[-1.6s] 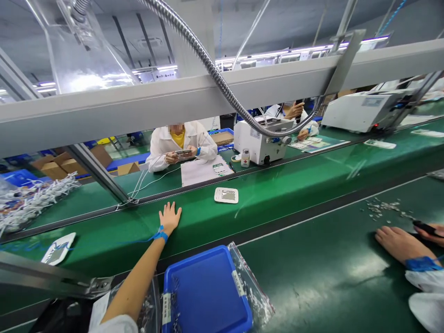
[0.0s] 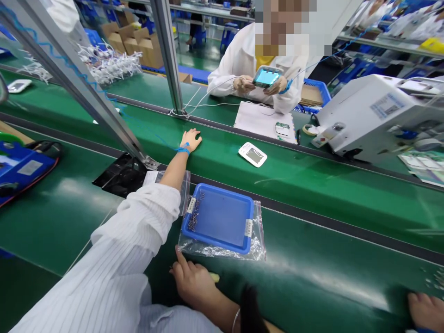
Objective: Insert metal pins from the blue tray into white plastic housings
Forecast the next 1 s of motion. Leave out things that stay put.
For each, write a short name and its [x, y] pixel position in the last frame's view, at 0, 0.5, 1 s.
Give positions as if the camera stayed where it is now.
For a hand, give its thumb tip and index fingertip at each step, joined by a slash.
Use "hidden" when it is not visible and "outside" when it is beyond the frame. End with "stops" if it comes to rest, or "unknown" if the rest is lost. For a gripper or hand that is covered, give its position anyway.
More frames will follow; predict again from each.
left hand: [200, 138]/[199, 132] [192, 135]/[189, 125] [180, 134]/[175, 120]

